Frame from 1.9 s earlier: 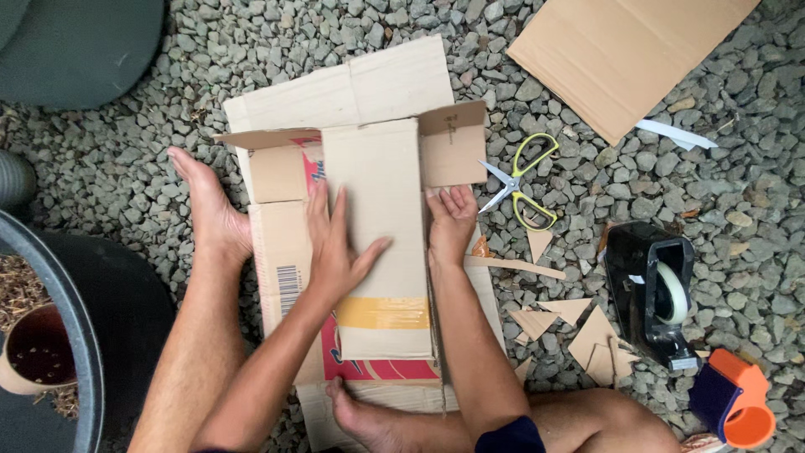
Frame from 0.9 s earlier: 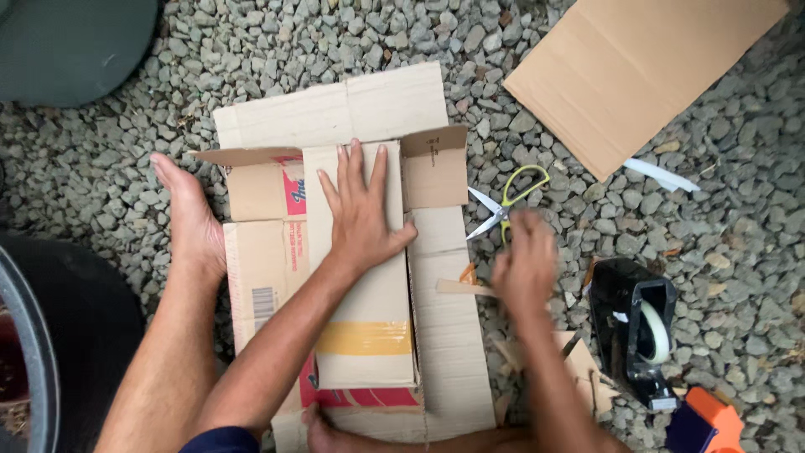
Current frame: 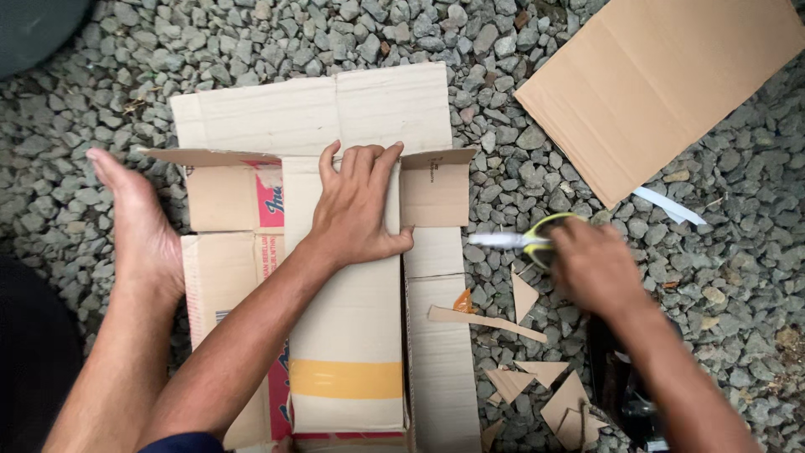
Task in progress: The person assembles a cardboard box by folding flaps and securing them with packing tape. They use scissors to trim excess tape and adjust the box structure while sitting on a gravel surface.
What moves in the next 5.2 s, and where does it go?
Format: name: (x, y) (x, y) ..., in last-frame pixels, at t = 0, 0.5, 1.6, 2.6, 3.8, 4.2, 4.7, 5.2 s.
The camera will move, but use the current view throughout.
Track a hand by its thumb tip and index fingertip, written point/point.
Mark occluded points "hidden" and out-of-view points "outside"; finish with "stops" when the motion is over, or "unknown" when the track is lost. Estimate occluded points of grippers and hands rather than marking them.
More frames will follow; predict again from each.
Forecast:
yellow-green handled scissors: (528, 240) (530, 181) (511, 171) (485, 183) (470, 186) (468, 188) (464, 189) (497, 201)
plain cardboard box with yellow tape: (345, 296) (349, 290) (348, 272) (347, 273) (350, 278) (349, 281) (351, 282) (353, 288)
Indomie printed cardboard sheet with flaps: (272, 271) (268, 264) (265, 252) (267, 253) (268, 249) (267, 249) (271, 249) (275, 252)
left hand: (407, 234)/(395, 146) (416, 229)/(406, 147) (420, 162)/(426, 159) stops
right hand: (556, 254)/(557, 237) (540, 205)/(550, 175) (526, 192)/(526, 159) (494, 193)/(504, 184) (474, 201)/(492, 180) (474, 203)/(490, 184) (465, 212)/(490, 186) (500, 223)/(522, 198)

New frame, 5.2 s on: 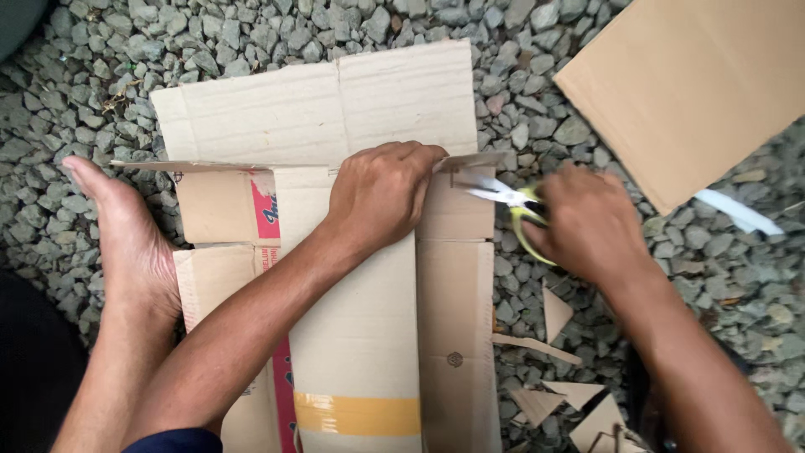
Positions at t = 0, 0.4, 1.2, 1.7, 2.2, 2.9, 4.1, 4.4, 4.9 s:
yellow-green handled scissors: (518, 203) (583, 238) stops
plain cardboard box with yellow tape: (352, 312) (343, 355) (344, 358) (370, 345) (365, 346) (362, 346) (338, 384) (342, 369) (325, 385)
Indomie printed cardboard sheet with flaps: (264, 267) (257, 309) (271, 348) (290, 351) (276, 358) (285, 372) (285, 377) (286, 355) (308, 331)
left hand: (426, 165)/(437, 157) (435, 190)/(425, 155) (375, 392)/(301, 370) (388, 386)/(317, 357) (295, 397)/(229, 397) (295, 390)/(298, 369) (264, 386)/(313, 331) (259, 376)/(299, 321) (270, 366)/(318, 317)
right hand: (520, 225)/(548, 197) (498, 317)/(525, 303) (465, 377)/(491, 365) (416, 383)/(443, 336) (431, 379)/(445, 349) (446, 393)/(461, 354) (398, 402)/(435, 370) (403, 389)/(435, 355) (381, 399)/(406, 364)

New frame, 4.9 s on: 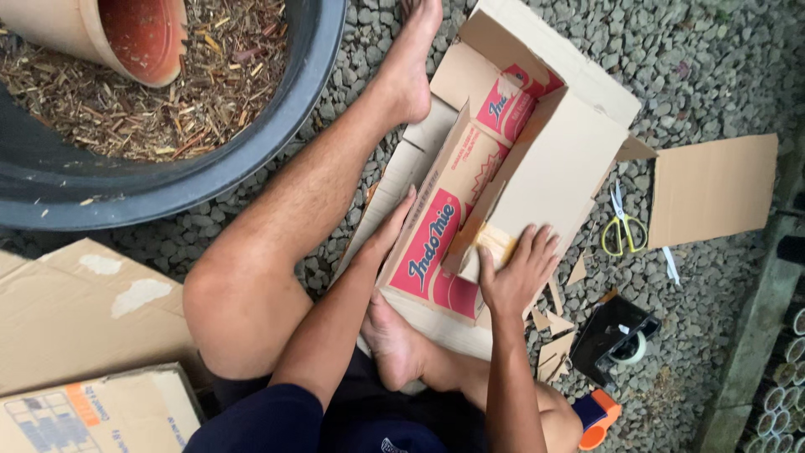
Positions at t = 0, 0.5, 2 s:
yellow-green handled scissors: (621, 221) (621, 221) (532, 337)
plain cardboard box with yellow tape: (547, 189) (552, 189) (554, 214)
Indomie printed cardboard sheet with flaps: (475, 179) (481, 173) (479, 203)
left hand: (412, 188)/(421, 191) (465, 251)/(453, 203) (502, 372)/(512, 358)
right hand: (486, 248)/(533, 227) (499, 251)/(534, 229) (524, 385)/(524, 369)

